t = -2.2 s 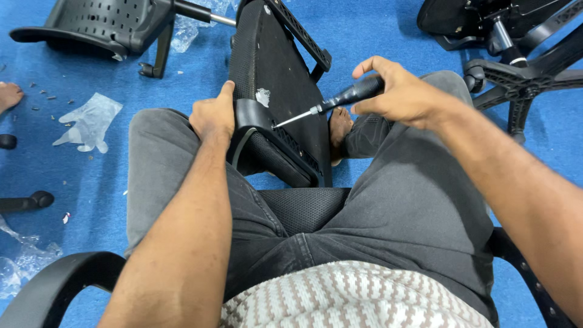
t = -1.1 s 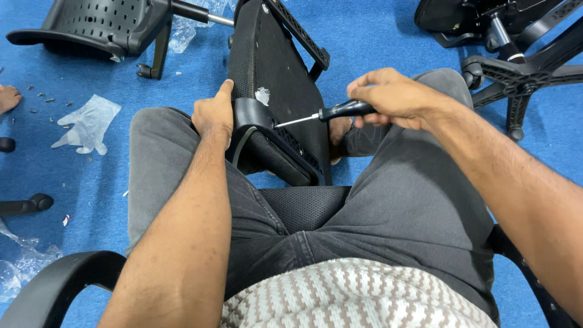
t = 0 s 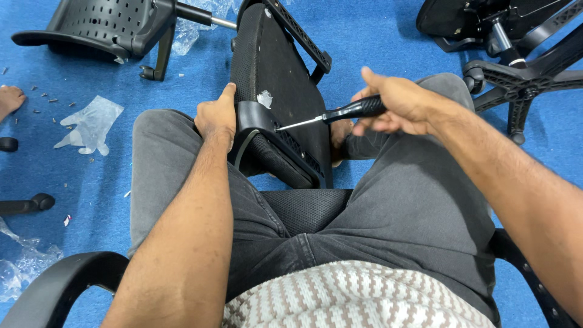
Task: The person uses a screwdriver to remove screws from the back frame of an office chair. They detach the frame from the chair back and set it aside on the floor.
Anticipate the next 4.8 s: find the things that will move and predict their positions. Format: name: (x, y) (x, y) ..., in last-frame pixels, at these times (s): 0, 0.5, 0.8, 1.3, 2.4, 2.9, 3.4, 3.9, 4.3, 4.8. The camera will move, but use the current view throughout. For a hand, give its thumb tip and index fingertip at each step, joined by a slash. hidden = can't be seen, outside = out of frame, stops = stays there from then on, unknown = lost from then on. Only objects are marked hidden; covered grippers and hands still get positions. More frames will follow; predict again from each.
right hand: (357, 84)/(355, 98) (354, 105)/(352, 99) (359, 86)/(355, 100) (354, 103)/(352, 97) (351, 107)/(346, 118) (355, 107)/(346, 117) (354, 108)/(348, 120) (352, 98)/(349, 110) (355, 101)/(349, 96) (350, 120)/(348, 119)

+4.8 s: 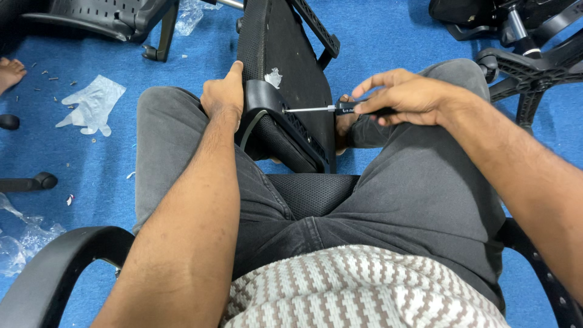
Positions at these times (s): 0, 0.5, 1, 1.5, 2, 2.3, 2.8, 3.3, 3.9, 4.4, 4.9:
black-handled screwdriver: (342, 108) (358, 73) (307, 104) (316, 105) (316, 107) (314, 103) (313, 100) (311, 98) (315, 98) (313, 97) (310, 103)
left hand: (239, 63)/(228, 86) (240, 62)/(229, 85) (239, 69)/(227, 89) (277, 86)/(244, 97) (283, 105)/(255, 89) (284, 103)/(259, 89) (283, 103)/(256, 90) (282, 104)/(253, 91) (281, 104)/(252, 90) stops
right hand: (360, 105)/(357, 104) (363, 90)/(355, 96) (289, 123)/(290, 126) (292, 121)/(294, 122) (297, 125)/(298, 125) (293, 114)/(300, 129) (292, 116)/(298, 124) (290, 118)/(296, 124) (291, 112)/(297, 124) (287, 115)/(295, 122) (291, 118)/(299, 128)

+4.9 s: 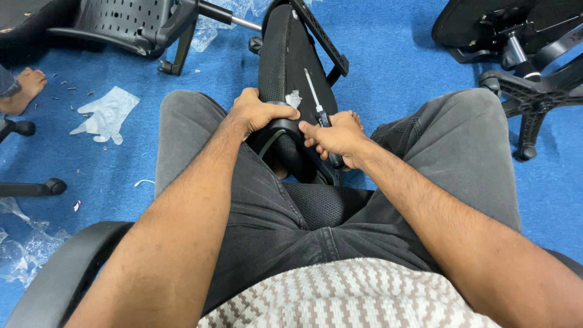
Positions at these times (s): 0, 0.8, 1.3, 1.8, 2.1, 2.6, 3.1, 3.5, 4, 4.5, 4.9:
black-handled screwdriver: (322, 116) (319, 114) (324, 105) (319, 108) (321, 106) (321, 105) (326, 105) (327, 107) (325, 102) (342, 93) (352, 85)
small metal screw: hidden hidden hidden (299, 128) (300, 128) (301, 129) (303, 129) (303, 128) (303, 126) (307, 119) hidden
right hand: (303, 129)/(310, 139) (304, 131)/(311, 135) (303, 126)/(304, 126) (303, 129)/(305, 127) (303, 127)/(306, 133) (302, 131)/(306, 132) (304, 131)/(305, 131) (304, 129)/(307, 132) (304, 130)/(303, 127) (311, 113)/(315, 116) (332, 105)/(335, 104)

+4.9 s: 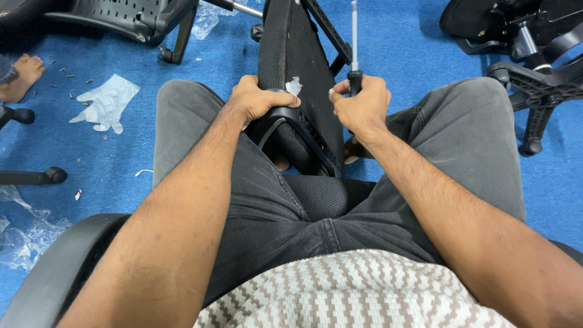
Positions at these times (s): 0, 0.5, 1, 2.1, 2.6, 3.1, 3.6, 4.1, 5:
black-handled screwdriver: (354, 75) (333, 94) (354, 122) (340, 92) (363, 63) (362, 68) (365, 86) (356, 90) (343, 90)
black chair seat with armrest frames: (296, 80) (296, 80) (295, 78) (313, 74) (327, 71) (327, 75) (317, 69) (323, 48) (307, 46)
left hand: (294, 103)/(262, 87) (294, 104)/(261, 87) (288, 94)/(260, 87) (323, 44)/(283, 40) (339, 101)/(333, 99) (342, 99)/(314, 107) (342, 106)/(295, 105) (340, 56)/(300, 50) (328, 50)/(282, 51)
right hand: (333, 96)/(337, 94) (321, 108)/(324, 112) (360, 125)/(361, 130) (299, 121)/(349, 98) (335, 91)/(373, 65) (320, 93)/(364, 76) (341, 92)/(356, 102) (351, 54)/(349, 89) (307, 108)/(344, 100)

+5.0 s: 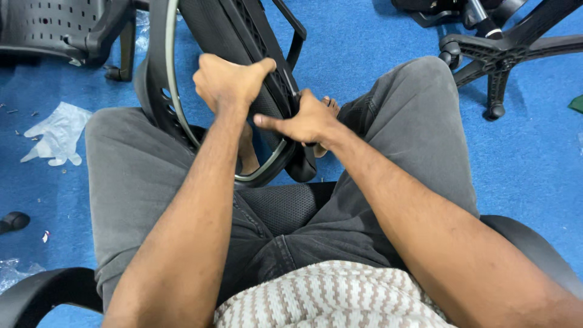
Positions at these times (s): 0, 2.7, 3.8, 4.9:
black-handled screwdriver: (296, 98) (300, 31) (302, 70) (306, 101)
black chair seat with armrest frames: (248, 59) (250, 75) (276, 65) (265, 62)
left hand: (270, 62)/(224, 68) (279, 21)/(244, 9) (283, 119)/(244, 66) (259, 113)/(227, 89)
right hand: (259, 125)/(301, 106) (248, 13)/(259, 17) (272, 69)/(289, 70) (311, 97)/(307, 103)

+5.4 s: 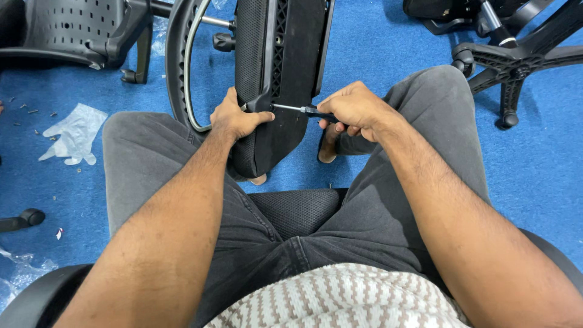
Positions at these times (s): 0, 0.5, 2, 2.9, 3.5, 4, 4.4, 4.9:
black-handled screwdriver: (314, 112) (314, 111) (312, 118) (308, 104) (309, 100) (309, 100) (307, 106) (307, 105)
black chair seat with armrest frames: (278, 68) (276, 69) (270, 72) (269, 69) (271, 72) (271, 71) (268, 69) (266, 70)
left hand: (271, 119)/(239, 93) (270, 118)/(238, 92) (265, 120)/(234, 96) (262, 116)/(230, 90) (264, 116)/(233, 91) (264, 115)/(237, 92) (259, 115)/(233, 93) (258, 114)/(231, 92)
right hand: (321, 106)/(318, 113) (321, 104)/(320, 114) (321, 112)/(321, 127) (325, 85)/(324, 113) (329, 86)/(330, 101) (334, 87)/(336, 98) (323, 92)/(320, 116) (321, 98)/(320, 105)

